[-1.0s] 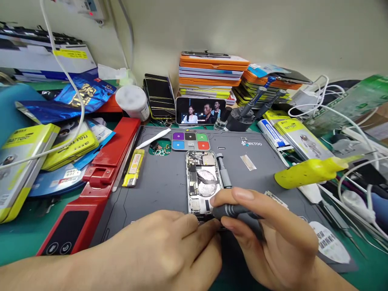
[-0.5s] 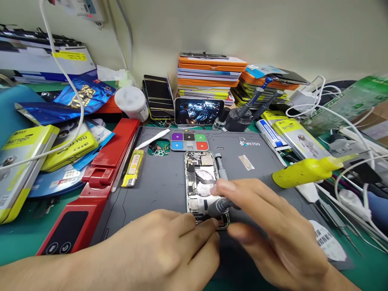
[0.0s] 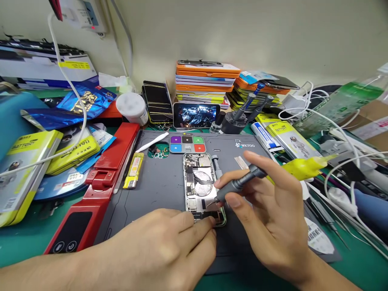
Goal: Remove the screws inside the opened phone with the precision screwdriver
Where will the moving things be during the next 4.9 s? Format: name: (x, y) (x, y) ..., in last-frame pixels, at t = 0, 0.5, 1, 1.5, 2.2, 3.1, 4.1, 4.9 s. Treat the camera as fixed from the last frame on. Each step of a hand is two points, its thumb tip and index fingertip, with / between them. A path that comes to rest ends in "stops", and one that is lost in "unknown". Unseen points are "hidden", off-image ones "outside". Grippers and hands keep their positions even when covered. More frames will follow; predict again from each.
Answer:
grey precision screwdriver: (235, 186) (247, 171) (248, 178) (248, 183) (253, 184) (258, 172) (245, 191) (245, 194)
left hand: (207, 242)/(216, 231) (209, 249)/(217, 237) (214, 218)/(209, 222) (215, 221)/(214, 223) (213, 220)/(219, 228) (213, 257)/(221, 234) (192, 240)/(217, 217) (192, 238)/(220, 217)
right hand: (231, 198)/(246, 153) (245, 175)/(253, 139) (255, 185)/(264, 139) (249, 192)/(266, 146) (256, 197)/(271, 150) (258, 181)/(276, 140) (236, 206)/(243, 171) (230, 211)/(241, 174)

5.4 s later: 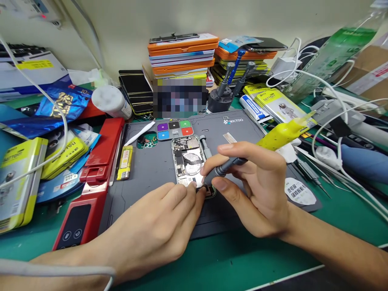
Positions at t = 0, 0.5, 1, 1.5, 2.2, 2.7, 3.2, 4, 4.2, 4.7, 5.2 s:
grey precision screwdriver: (225, 167) (223, 171) (224, 172) (222, 174) (220, 187) (216, 186) (226, 166) (222, 146) (223, 147) (228, 149) (233, 150)
left hand: (188, 206)/(203, 189) (188, 206)/(202, 191) (187, 205)/(203, 191) (189, 206)/(201, 194) (192, 208)/(202, 198) (194, 207)/(198, 199) (192, 203)/(203, 190) (197, 182)/(201, 183) (192, 176)/(199, 182) (193, 172)/(193, 179) (190, 169)/(195, 176)
right hand: (216, 186)/(221, 154) (217, 186)/(222, 154) (221, 189)/(227, 155) (222, 189)/(224, 158) (221, 196)/(218, 177) (218, 196)/(216, 178) (221, 180)/(232, 141) (221, 148)/(232, 115) (222, 150)/(232, 114) (222, 159)/(241, 120) (224, 160)/(247, 125)

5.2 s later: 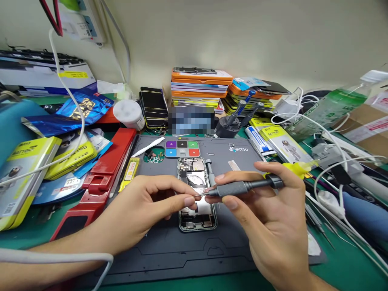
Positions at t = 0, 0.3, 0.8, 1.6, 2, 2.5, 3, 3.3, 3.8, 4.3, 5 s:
grey precision screwdriver: (242, 188) (236, 183) (234, 183) (233, 185) (233, 185) (230, 186) (230, 186) (231, 186) (231, 186) (230, 185) (227, 187)
left hand: (195, 197)/(198, 203) (196, 198)/(200, 204) (195, 201)/(199, 205) (199, 205)/(205, 211) (199, 207)/(203, 213) (201, 211)/(207, 216) (202, 211)/(207, 216) (200, 213)/(207, 216) (202, 213)/(207, 217) (201, 216)/(206, 220) unknown
right hand: (231, 195)/(257, 167) (231, 187)/(249, 160) (231, 186)/(246, 157) (231, 187)/(245, 155) (232, 189)/(245, 158) (231, 189)/(237, 149) (231, 185)/(239, 156) (232, 185)/(238, 156) (230, 185)/(238, 155) (230, 185)/(236, 154) (229, 185)/(229, 154)

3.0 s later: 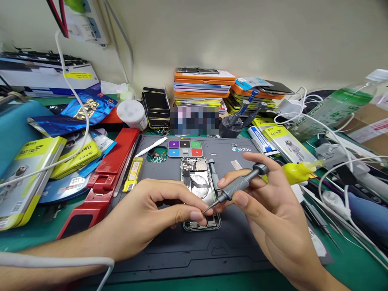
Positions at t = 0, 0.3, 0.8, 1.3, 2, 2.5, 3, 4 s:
grey precision screwdriver: (235, 187) (236, 186) (236, 186) (234, 186) (232, 187) (232, 187) (240, 179) (239, 199)
right hand: (236, 185)/(243, 156) (237, 185)/(243, 156) (235, 186)/(243, 156) (235, 185)/(240, 155) (234, 185)/(233, 154) (231, 187)/(235, 157) (254, 168)/(244, 149) (230, 209)/(234, 176)

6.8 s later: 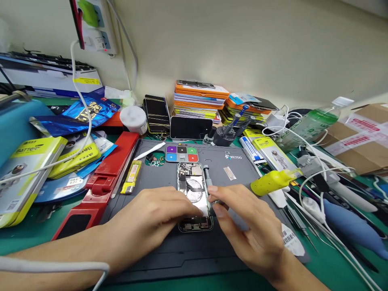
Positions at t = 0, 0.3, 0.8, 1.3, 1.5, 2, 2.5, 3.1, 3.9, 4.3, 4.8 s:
grey precision screwdriver: (219, 205) (216, 207) (218, 207) (244, 197) (239, 194) (234, 189) (231, 185) (214, 190) (226, 186) (226, 186) (227, 180)
left hand: (184, 209)/(206, 214) (199, 201)/(199, 194) (199, 204)/(198, 212) (219, 194)/(205, 198) (214, 194)/(201, 198) (198, 198)/(196, 208) (198, 204)/(196, 208) (185, 183)/(190, 189) (199, 209)/(197, 215) (197, 202)/(198, 210) (198, 195)/(199, 203)
right hand: (222, 207)/(212, 193) (218, 212)/(209, 195) (221, 210)/(211, 192) (241, 204)/(266, 168) (241, 199)/(257, 164) (237, 193)/(248, 170) (240, 185)/(244, 166) (219, 191)/(219, 168) (236, 185)/(235, 163) (235, 181)/(234, 161) (237, 181)/(237, 161)

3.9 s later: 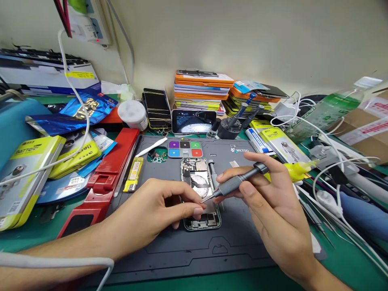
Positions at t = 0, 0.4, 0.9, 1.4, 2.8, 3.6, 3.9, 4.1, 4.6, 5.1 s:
grey precision screwdriver: (235, 183) (235, 182) (236, 176) (238, 177) (234, 180) (224, 198) (218, 204) (216, 203) (209, 206) (212, 205)
left hand: (206, 207)/(204, 213) (204, 201)/(205, 208) (204, 192)/(205, 201) (204, 196)/(204, 204) (206, 205)/(212, 211) (188, 177)/(189, 184) (189, 180)/(192, 187) (190, 180)/(192, 188) (191, 181)/(192, 190) (190, 178)/(190, 180)
right hand: (247, 181)/(245, 156) (245, 177)/(244, 154) (248, 176)/(248, 155) (249, 177)/(251, 156) (249, 175)/(244, 153) (222, 209)/(233, 183) (217, 214)/(225, 187) (216, 214)/(222, 185) (221, 229)/(209, 189) (216, 216)/(202, 175)

